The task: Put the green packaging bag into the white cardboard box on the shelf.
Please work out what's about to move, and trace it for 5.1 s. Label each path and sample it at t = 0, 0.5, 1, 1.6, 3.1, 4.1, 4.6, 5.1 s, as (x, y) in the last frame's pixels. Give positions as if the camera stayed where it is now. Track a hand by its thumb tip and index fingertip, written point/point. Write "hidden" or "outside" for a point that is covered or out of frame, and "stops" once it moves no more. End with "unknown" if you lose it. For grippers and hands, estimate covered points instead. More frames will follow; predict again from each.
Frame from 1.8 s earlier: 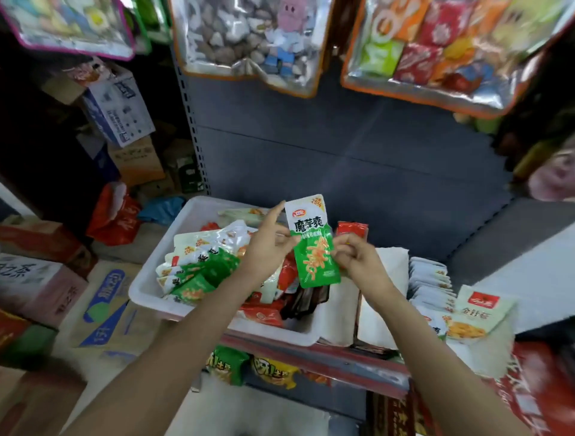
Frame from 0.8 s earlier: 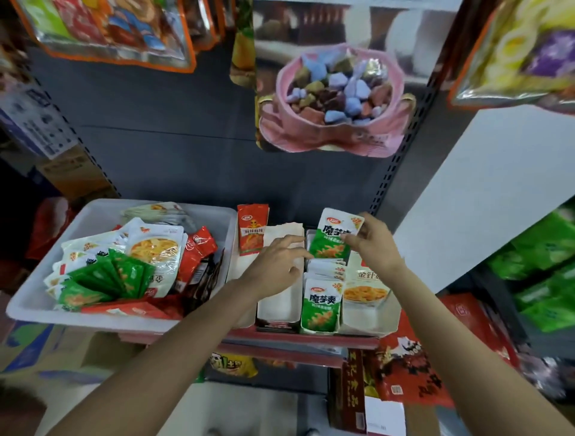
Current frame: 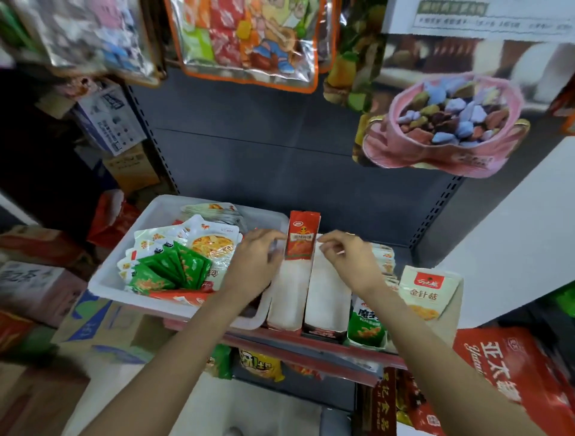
green and white snack packet: (192, 263) (177, 262) (185, 231) (341, 238) (369, 250) stops
green and white snack packet: hidden hidden hidden (190, 270) (190, 270) (214, 247) (301, 236) (406, 219)
left hand: (278, 245)/(285, 233) (176, 271)/(169, 236) (190, 251)/(178, 218) (326, 249)/(327, 215) (329, 249)/(334, 241) (180, 254)/(174, 219) (287, 238)/(289, 216) (345, 260)/(357, 255)
right hand: (326, 246)/(317, 240) (195, 253)/(198, 249) (216, 232)/(216, 238) (353, 223)/(357, 215) (371, 245)/(364, 238) (228, 243)/(229, 241) (304, 242)/(307, 233) (415, 228)/(427, 229)

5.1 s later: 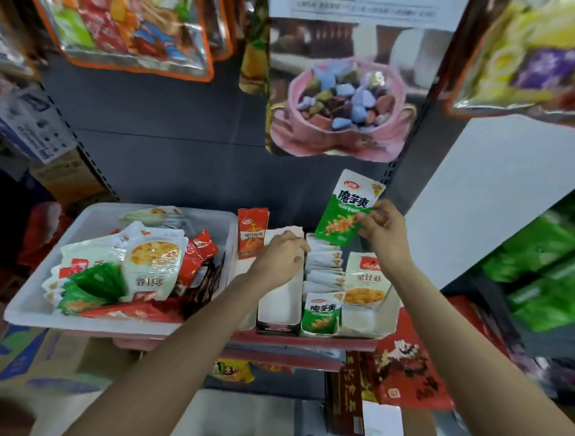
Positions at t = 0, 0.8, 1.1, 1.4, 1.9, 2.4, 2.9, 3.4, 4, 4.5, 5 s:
green and white snack packet: (349, 208) (323, 241) (323, 241) (323, 241) (323, 241) (323, 241) hidden hidden hidden hidden hidden
green and white snack packet: hidden hidden hidden hidden (113, 281) (142, 230) (274, 238) (339, 204) (328, 230) (323, 244) (323, 244)
left hand: (297, 253)/(308, 247) (304, 262)/(313, 258) (265, 247)/(268, 239) (140, 250)/(145, 240) (77, 270)/(93, 261) (111, 231)/(102, 225) (249, 223)/(242, 207) (292, 258)/(309, 239) (299, 264)/(310, 254) (311, 265)/(315, 261) (258, 254)/(261, 245)
right hand: (358, 215)/(367, 215) (342, 246)/(334, 252) (298, 244)/(291, 239) (205, 249)/(202, 241) (118, 264)/(115, 270) (163, 225)/(152, 225) (284, 226)/(280, 218) (350, 208)/(361, 200) (338, 238)/(341, 227) (331, 240)/(328, 234) (299, 243)/(290, 241)

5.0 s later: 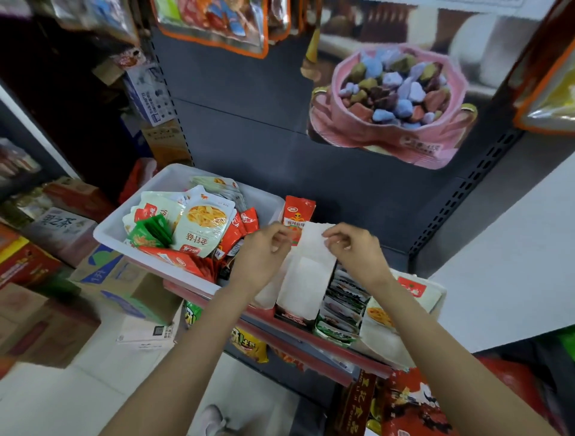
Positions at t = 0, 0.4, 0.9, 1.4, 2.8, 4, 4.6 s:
green and white snack packet: hidden hidden (165, 230) (233, 198) (354, 252) stops
green and white snack packet: hidden hidden hidden hidden hidden (158, 232) (211, 198)
left hand: (286, 239)/(292, 232) (146, 219)/(150, 206) (137, 223)/(145, 210) (216, 196)/(210, 193) (338, 274)/(350, 264) (140, 225)/(147, 217) (182, 199)/(168, 191)
right hand: (329, 241)/(322, 236) (202, 221)/(203, 212) (172, 212)/(167, 215) (258, 221)/(253, 213) (372, 258)/(365, 256) (155, 223)/(158, 226) (225, 192)/(228, 194)

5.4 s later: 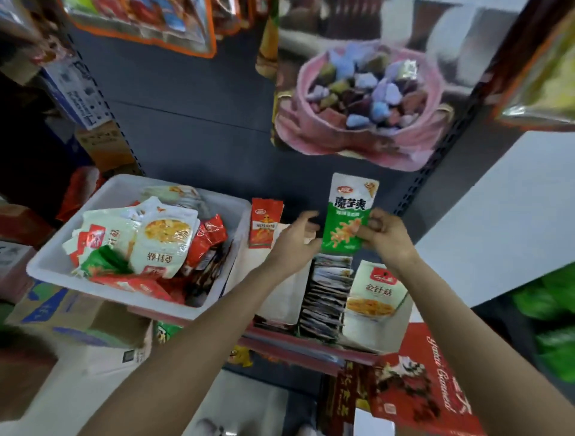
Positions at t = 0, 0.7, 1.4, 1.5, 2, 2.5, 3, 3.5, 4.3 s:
green and white snack packet: (349, 213) (332, 245) (337, 246) (337, 246) (337, 246) (337, 246) hidden hidden hidden
green and white snack packet: hidden hidden hidden hidden (101, 258) (155, 214) (298, 217) (331, 231) hidden
left hand: (319, 237)/(318, 214) (322, 235)/(327, 235) (138, 232)/(141, 219) (108, 246)/(111, 227) (96, 264)/(101, 250) (141, 213)/(118, 204) (278, 204)/(273, 206) (322, 218)/(324, 217) (307, 237)/(307, 231)
right hand: (349, 231)/(359, 231) (341, 244)/(338, 244) (186, 236)/(188, 214) (147, 238)/(154, 214) (109, 250)/(110, 260) (184, 215)/(182, 216) (328, 231)/(331, 228) (353, 246)/(350, 246) (323, 242)/(320, 238)

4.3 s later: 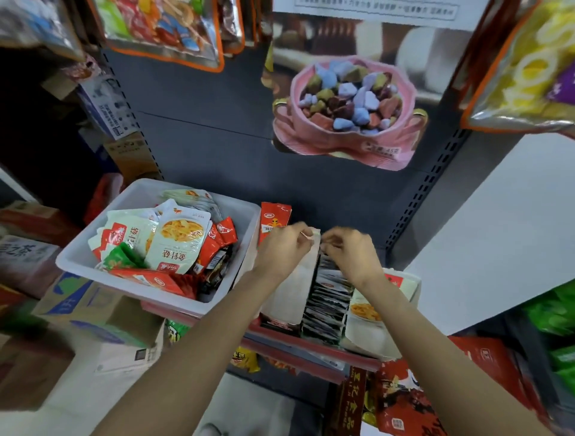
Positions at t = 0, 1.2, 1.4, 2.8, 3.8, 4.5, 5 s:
green and white snack packet: (126, 255) (115, 249) (134, 232) (336, 243) (339, 247) stops
green and white snack packet: hidden hidden hidden (122, 259) hidden (117, 245) (186, 219)
left hand: (309, 239)/(310, 233) (111, 248)/(115, 243) (124, 229)/(116, 216) (321, 232)/(324, 234) (141, 224)/(149, 218) (110, 241)/(95, 224) (174, 209)/(166, 211)
right hand: (324, 244)/(321, 240) (127, 244)/(141, 245) (158, 228)/(162, 227) (349, 246)/(351, 251) (178, 235)/(179, 227) (140, 232)/(133, 230) (217, 228)/(214, 217)

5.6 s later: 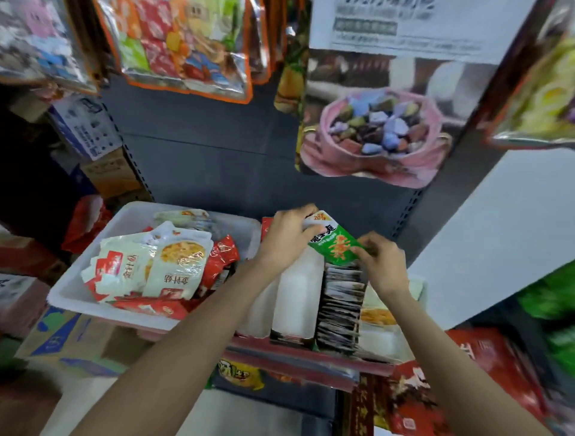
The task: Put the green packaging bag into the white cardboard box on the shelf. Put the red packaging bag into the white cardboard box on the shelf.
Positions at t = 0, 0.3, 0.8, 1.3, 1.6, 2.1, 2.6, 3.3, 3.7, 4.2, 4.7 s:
green and white snack packet: (331, 238) (348, 257) (344, 257) (348, 257) (348, 257) (348, 257) (348, 257) hidden hidden hidden hidden
red snack packet: (148, 306) (148, 306) (148, 306) (148, 306) (148, 306) (140, 298) (199, 252) (264, 234) (262, 228) (268, 232) (266, 242)
left hand: (322, 226)/(312, 223) (346, 253)/(345, 247) (336, 250)/(338, 250) (236, 254)/(241, 247) (132, 275)/(148, 269) (135, 287)/(135, 275) (179, 242)/(173, 238) (257, 264)/(254, 236) (254, 265)/(253, 241) (252, 263)/(252, 239) (259, 266)/(253, 261)
right hand: (352, 248)/(356, 248) (356, 255)/(355, 244) (356, 255)/(351, 256) (269, 255)/(263, 251) (150, 283)/(162, 263) (157, 285)/(160, 292) (225, 245)/(231, 240) (270, 210)/(272, 210) (259, 203)/(263, 205) (271, 206)/(270, 207) (270, 234)/(268, 222)

